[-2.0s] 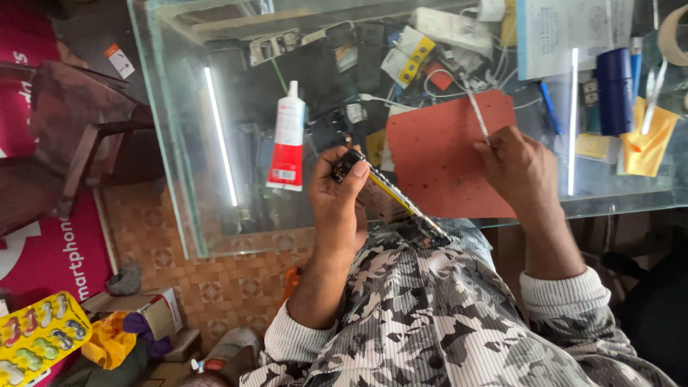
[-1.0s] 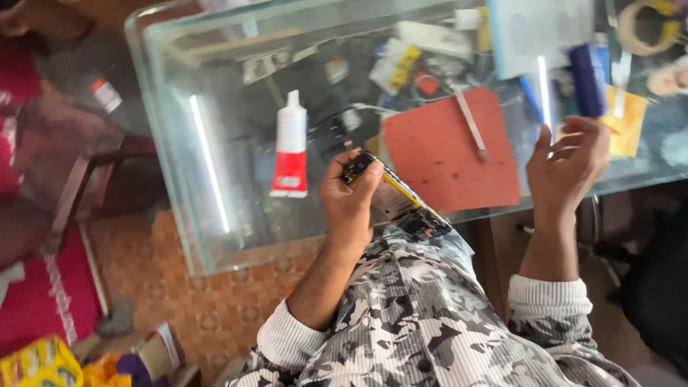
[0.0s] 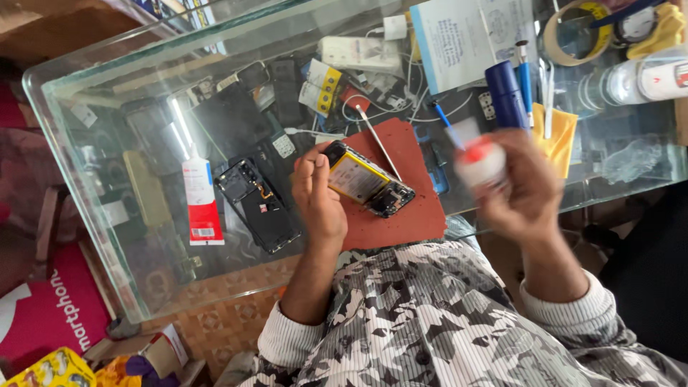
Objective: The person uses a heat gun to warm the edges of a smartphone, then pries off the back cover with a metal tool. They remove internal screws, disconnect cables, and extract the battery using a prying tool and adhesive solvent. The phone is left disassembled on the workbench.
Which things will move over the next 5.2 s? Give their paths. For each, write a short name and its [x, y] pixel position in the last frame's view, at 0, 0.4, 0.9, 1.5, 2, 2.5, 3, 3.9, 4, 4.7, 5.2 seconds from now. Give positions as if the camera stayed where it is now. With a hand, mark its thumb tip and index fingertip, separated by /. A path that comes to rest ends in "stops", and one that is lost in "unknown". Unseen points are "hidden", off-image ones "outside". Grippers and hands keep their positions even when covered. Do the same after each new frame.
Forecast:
white oil bottle with red cap: [480, 163] [417, 190] [412, 187] [400, 186] [394, 184] [396, 185] [402, 189] [415, 197] [413, 195] [394, 183] [404, 192]
right hand: [481, 181]/[487, 137] [417, 202]/[420, 162] [413, 198]/[417, 159] [403, 198]/[409, 156] [400, 196]/[407, 157] [398, 197]/[409, 159] [407, 204]/[417, 167] [416, 207]/[427, 176] [415, 207]/[425, 174] [397, 195]/[407, 158] [407, 202]/[416, 168]

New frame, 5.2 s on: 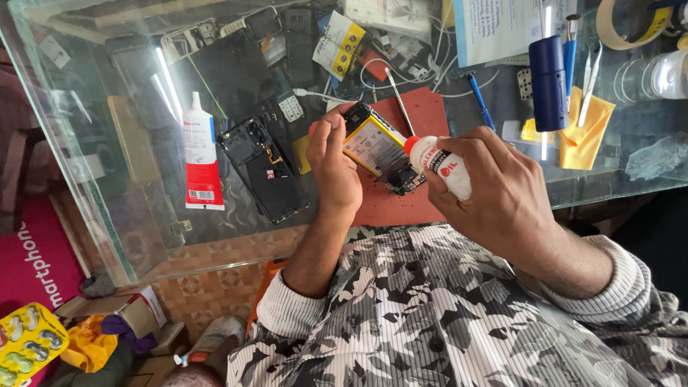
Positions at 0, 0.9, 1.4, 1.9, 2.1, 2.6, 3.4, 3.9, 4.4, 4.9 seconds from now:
opened smartphone body: [382, 148] [375, 153] [368, 164] [367, 166] [367, 165] [367, 159] [368, 158] [367, 156] [367, 159] [374, 164]
yellow-edged phone battery: [375, 145] [370, 154] [361, 164] [360, 166] [361, 166] [361, 158] [368, 160] [369, 158] [370, 163] [374, 167]
thin metal pry tool: [401, 103] [401, 103] [401, 103] [419, 103] [410, 118] [463, 119] [463, 156] [466, 194] [464, 179] [490, 129]
white oil bottle with red cap: [440, 166] [669, 90] [651, 88] stops
left hand: [336, 121]/[351, 110] [368, 130]/[346, 114] [346, 140]/[328, 128] [343, 144]/[327, 135] [343, 144]/[327, 134] [338, 134]/[324, 127] [354, 138]/[338, 129] [357, 137]/[341, 129] [360, 141]/[336, 131] [362, 148]/[339, 137]
right hand: [428, 179]/[445, 142] [640, 107]/[682, 93] [634, 111]/[637, 119] [411, 145]/[427, 141] [415, 144]/[431, 138] [462, 133]/[457, 127] [405, 156]/[420, 153] [401, 163]/[408, 164] [402, 156]/[413, 160] [410, 151]/[418, 151]

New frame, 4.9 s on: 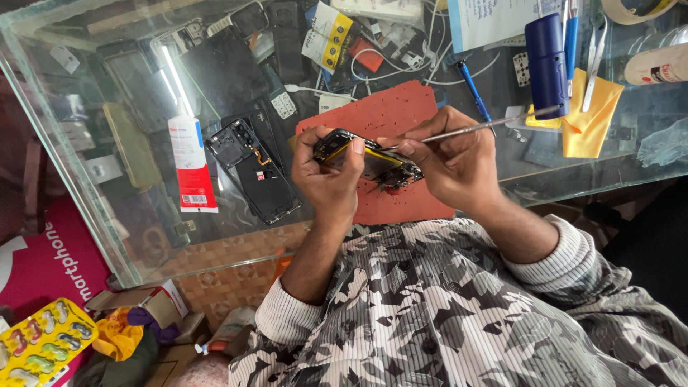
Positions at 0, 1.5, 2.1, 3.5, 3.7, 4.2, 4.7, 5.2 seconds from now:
opened smartphone body: [369, 158] [369, 160] [364, 155] [362, 155] [367, 159] [360, 156] [366, 151] [356, 151]
yellow-edged phone battery: [369, 161] [368, 165] [366, 159] [363, 160] [366, 164] [360, 160] [363, 156] [352, 153]
thin metal pry tool: [471, 128] [455, 139] [462, 249] [453, 178] [449, 153] [456, 165] [453, 154] [447, 175]
left hand: [356, 143]/[332, 132] [358, 151]/[335, 136] [357, 145]/[332, 135] [351, 141]/[326, 132] [353, 145]/[327, 134] [350, 144]/[325, 133] [354, 139]/[331, 122] [373, 160]/[331, 122]
right hand: [403, 145]/[412, 144] [402, 155]/[400, 149] [412, 181]/[425, 191] [413, 160]/[423, 160] [415, 156]/[426, 155] [411, 163]/[421, 161] [412, 155]/[420, 158] [401, 172]/[409, 169]

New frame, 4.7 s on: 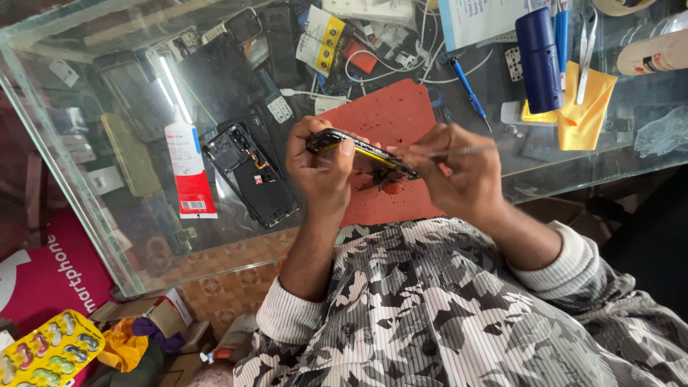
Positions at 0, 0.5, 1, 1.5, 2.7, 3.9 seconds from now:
opened smartphone body: [362, 153] [353, 153] [356, 157] [351, 157] [351, 161] [346, 161]
yellow-edged phone battery: [360, 157] [349, 155] [350, 159] [346, 160] [345, 165] [342, 165]
thin metal pry tool: [449, 153] [445, 173] [446, 162] [437, 181] [438, 175] [441, 187]
left hand: [350, 140]/[327, 124] [370, 161]/[327, 125] [367, 165]/[326, 126] [369, 170]/[325, 132] [363, 171]/[326, 134] [368, 174]/[324, 133]
right hand: [409, 155]/[417, 158] [398, 172]/[407, 169] [398, 167]/[404, 169] [391, 179]/[402, 178] [389, 178]/[395, 178] [384, 182]/[391, 181]

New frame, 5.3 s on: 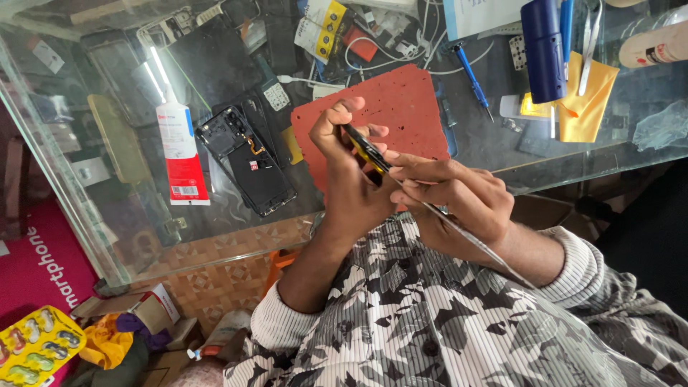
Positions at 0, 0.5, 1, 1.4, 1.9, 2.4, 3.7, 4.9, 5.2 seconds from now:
opened smartphone body: [363, 149] [366, 149] [365, 151] [366, 151] [387, 136] [393, 129] [394, 130] [433, 128] [428, 129]
yellow-edged phone battery: [360, 157] [362, 155] [360, 156] [362, 154] [352, 151] [346, 151] [342, 165] [235, 176] [243, 174]
thin metal pry tool: [462, 231] [435, 233] [448, 201] [461, 206] [464, 142] [496, 72] [494, 56] stops
left hand: [412, 168]/[349, 117] [422, 172]/[347, 123] [417, 165]/[345, 124] [415, 165]/[344, 119] [362, 145]/[335, 102] [353, 143]/[336, 105] [353, 145]/[341, 111] [212, 155]/[215, 137] [232, 151]/[230, 145]
right hand: [397, 184]/[417, 185] [391, 182]/[406, 188] [392, 172]/[407, 177] [391, 173]/[402, 170] [413, 135]/[424, 129] [466, 108]/[482, 85] [419, 134]/[407, 115] [462, 93]/[444, 109] [453, 96]/[440, 107]

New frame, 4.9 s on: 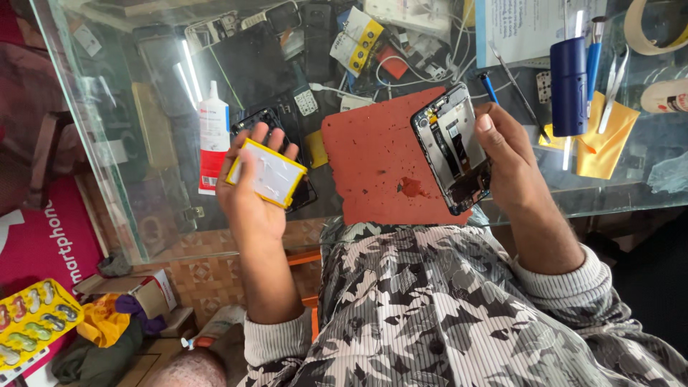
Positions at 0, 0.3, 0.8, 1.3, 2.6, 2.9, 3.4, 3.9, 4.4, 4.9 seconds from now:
opened smartphone body: [453, 148] [448, 149] [441, 154] [485, 132] [386, 145] [376, 143] [367, 141] [345, 135] [358, 142] [364, 146]
yellow cleaning cloth: [601, 140] [601, 140] [601, 140] [601, 140] [601, 140] [602, 133] [618, 135] [429, 194] [414, 185] [403, 187]
black phone back cover: [264, 125] [264, 125] [264, 125] [262, 151] [264, 158] stops
blue-handled brush: [593, 61] [593, 61] [593, 61] [593, 61] [593, 61] [593, 61] [614, 61] stops
left hand: [244, 152]/[248, 135] [260, 150]/[259, 144] [264, 181]/[254, 180] [260, 172]/[239, 176] [355, 149]/[355, 137] [336, 151]/[337, 130] [327, 149]/[328, 130] [304, 149]/[303, 127] [315, 155]/[317, 130] [320, 161]/[321, 137]
right hand: [484, 120]/[465, 132] [475, 121]/[461, 130] [464, 127]/[450, 136] [515, 102]/[497, 99] [580, 123]/[591, 122] [601, 151]/[607, 147] [647, 144]/[661, 133] [443, 207]/[448, 184] [465, 164]/[474, 148] [438, 207]/[422, 199]

